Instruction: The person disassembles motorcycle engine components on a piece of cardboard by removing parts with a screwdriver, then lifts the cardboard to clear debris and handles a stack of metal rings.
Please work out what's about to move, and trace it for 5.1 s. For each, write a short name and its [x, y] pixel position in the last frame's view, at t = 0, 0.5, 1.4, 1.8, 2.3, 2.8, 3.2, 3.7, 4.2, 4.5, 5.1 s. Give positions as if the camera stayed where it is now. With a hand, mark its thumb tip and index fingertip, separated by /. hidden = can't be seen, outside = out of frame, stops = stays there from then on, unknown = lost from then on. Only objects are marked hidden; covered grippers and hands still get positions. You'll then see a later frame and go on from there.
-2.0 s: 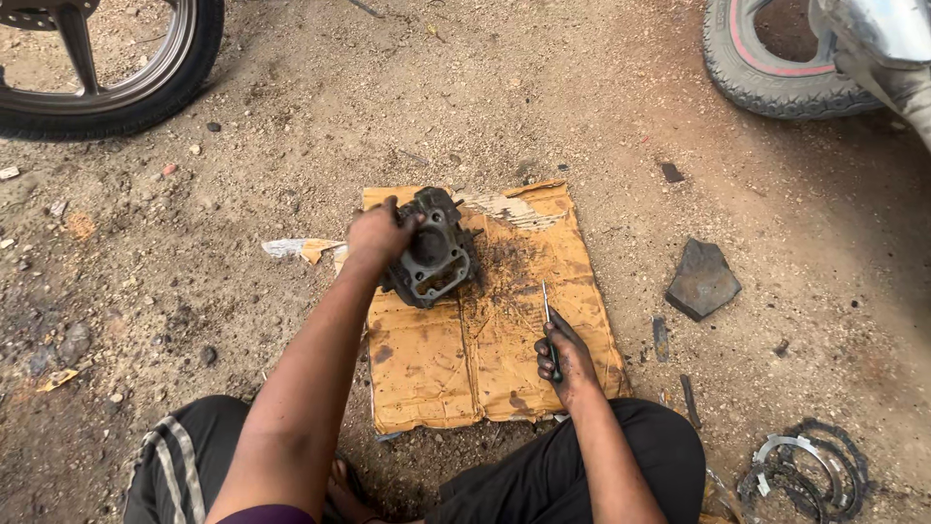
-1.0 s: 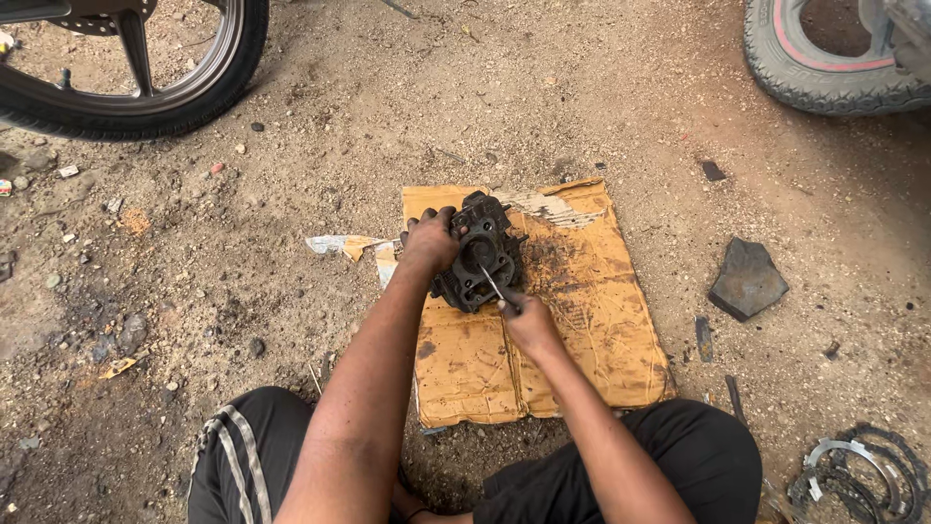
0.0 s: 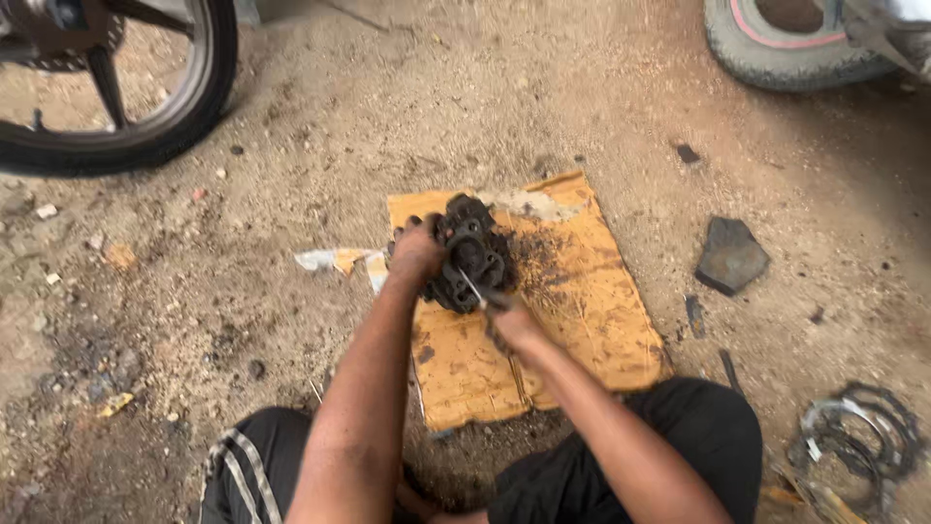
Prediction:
green-handled screwdriver: [482, 298] [490, 286] [477, 296] [489, 285] [510, 305] [490, 305] [483, 298] [487, 301] [483, 305] [484, 305] [495, 303]
right hand: [489, 301]/[481, 293] [485, 298]/[478, 286] [473, 300]/[474, 291] [493, 310]/[489, 294] [509, 321]/[509, 307] [502, 338]/[498, 309] [499, 334]/[497, 309] [496, 320]/[492, 301] [496, 337]/[493, 312] [490, 333]/[490, 315] [498, 326]/[498, 304]

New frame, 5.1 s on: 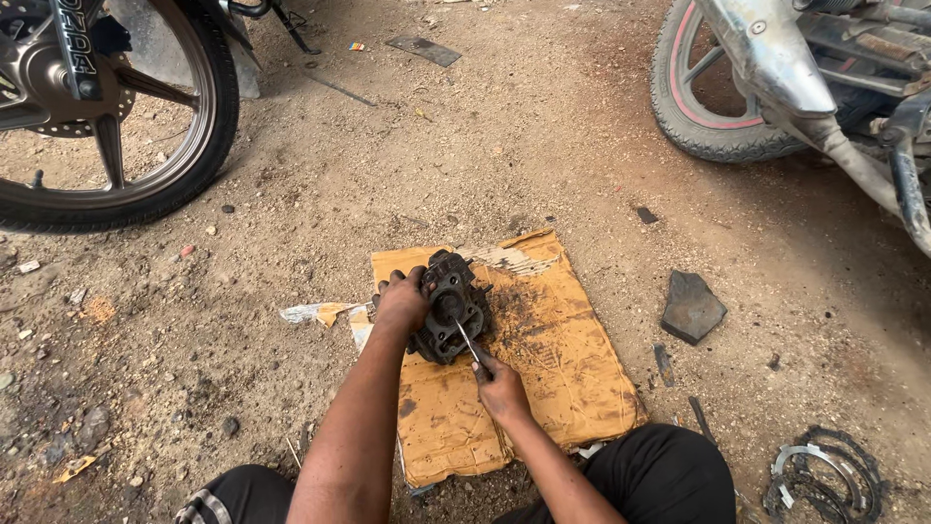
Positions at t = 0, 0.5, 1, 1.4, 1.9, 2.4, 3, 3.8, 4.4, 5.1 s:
green-handled screwdriver: [474, 352] [472, 351] [476, 323] [468, 325] [455, 327] [458, 337] [451, 338] [456, 337] [462, 328] [460, 331]
right hand: [478, 374]/[477, 353] [476, 372]/[478, 355] [487, 352]/[484, 324] [472, 349]/[476, 326] [457, 352]/[462, 336] [460, 360]/[466, 341] [452, 357]/[458, 344] [456, 357]/[458, 339] [478, 359]/[468, 325] [472, 372]/[471, 342]

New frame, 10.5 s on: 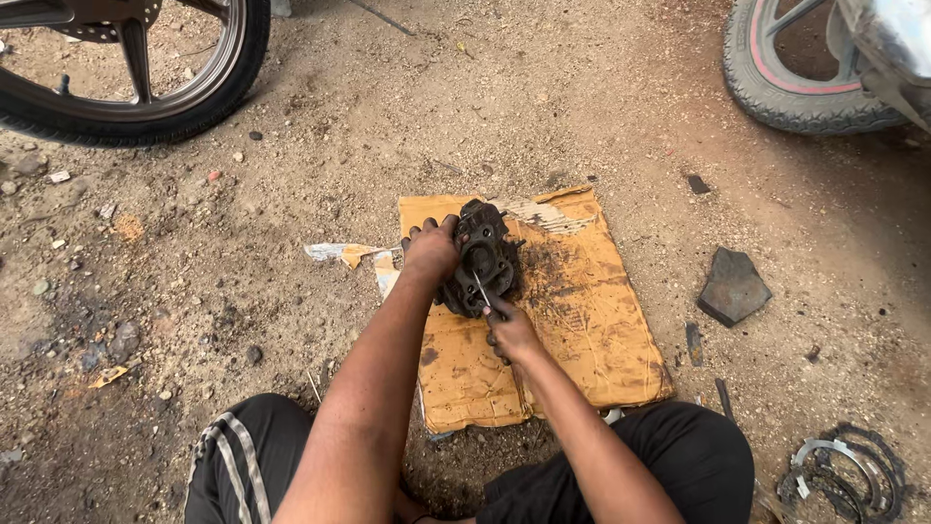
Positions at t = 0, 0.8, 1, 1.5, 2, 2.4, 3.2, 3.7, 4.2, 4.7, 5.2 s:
green-handled screwdriver: [487, 303] [490, 304] [497, 304] [511, 310] [508, 292] [493, 302] [499, 317] [491, 313] [490, 323] [495, 299] [494, 302]
right hand: [491, 311]/[488, 296] [489, 307]/[489, 292] [492, 308]/[493, 293] [512, 315]/[513, 296] [514, 314]/[504, 293] [500, 311]/[496, 295] [487, 338]/[492, 318] [494, 334]/[494, 322] [496, 338]/[497, 321] [492, 327]/[492, 310] [485, 321]/[486, 312]

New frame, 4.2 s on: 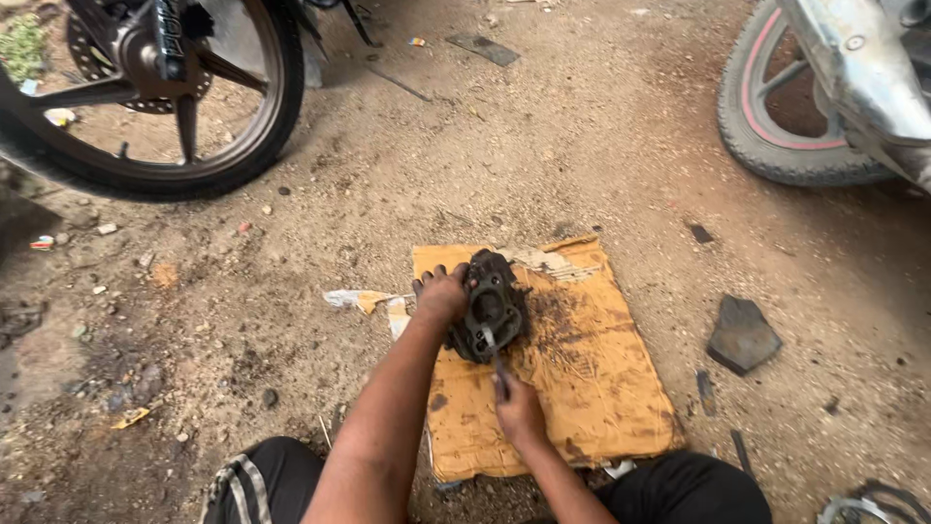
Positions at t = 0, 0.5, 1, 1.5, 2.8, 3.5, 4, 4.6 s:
dark metal engine cylinder head: [487, 307] [478, 299] [482, 303] [485, 301] [480, 300] [479, 299] [482, 294] [381, 345]
green-handled screwdriver: [496, 365] [500, 341] [499, 344] [500, 337] [478, 338] [494, 341] [547, 388] [541, 401]
stained orange-brown cardboard sheet: [538, 357] [538, 357] [538, 357] [538, 357] [538, 357] [538, 357] [538, 357] [512, 345]
left hand: [475, 280]/[464, 265] [468, 278]/[459, 261] [471, 273]/[463, 258] [467, 275]/[457, 257] [467, 274]/[460, 259] [463, 259]/[461, 263] [475, 300]/[460, 260] [373, 375]/[359, 364]
right hand: [502, 380]/[502, 364] [497, 369]/[497, 352] [491, 363]/[491, 354] [500, 357]/[501, 335] [478, 351]/[479, 334] [496, 370]/[499, 341] [574, 386]/[581, 395] [604, 377]/[656, 357]

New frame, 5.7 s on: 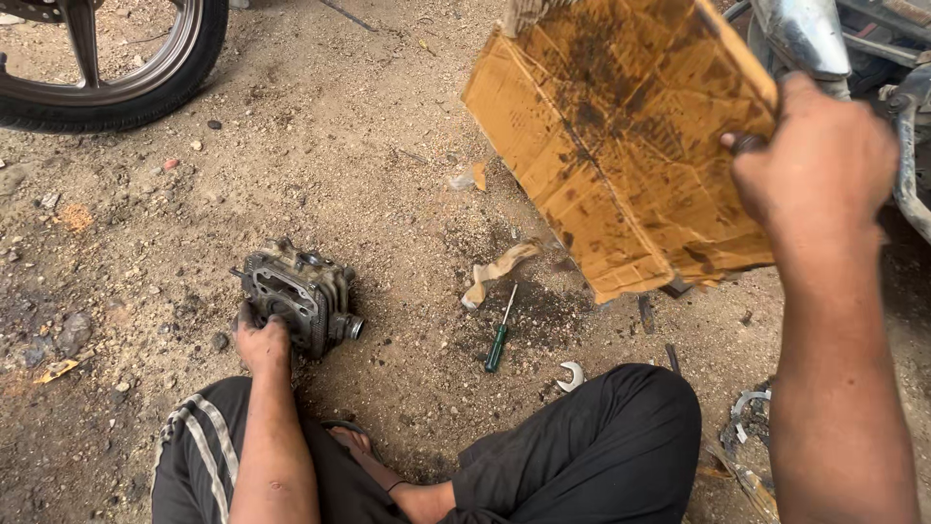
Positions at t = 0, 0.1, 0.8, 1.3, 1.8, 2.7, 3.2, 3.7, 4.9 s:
green-handled screwdriver: [502, 329] [502, 329] [514, 317] [477, 291] [406, 261] [483, 281] stops
stained orange-brown cardboard sheet: [626, 138] [639, 146] [680, 183] [710, 173] [473, 281] [470, 284] [475, 268] [474, 281] [479, 287]
left hand: [273, 320]/[242, 300] [274, 321]/[243, 303] [520, 348]/[494, 337] [469, 319]/[465, 313] [410, 294]/[402, 294] [486, 321]/[471, 286] [471, 331]/[461, 297] [469, 337]/[458, 304] [465, 336]/[451, 306]
right hand: [734, 146]/[787, 109] [747, 152]/[803, 115] [773, 176]/[816, 157] [804, 223]/[821, 217] [571, 305]/[594, 296] [563, 326]/[586, 304] [582, 270]/[567, 279] [539, 263]/[507, 271] [554, 249]/[551, 249]

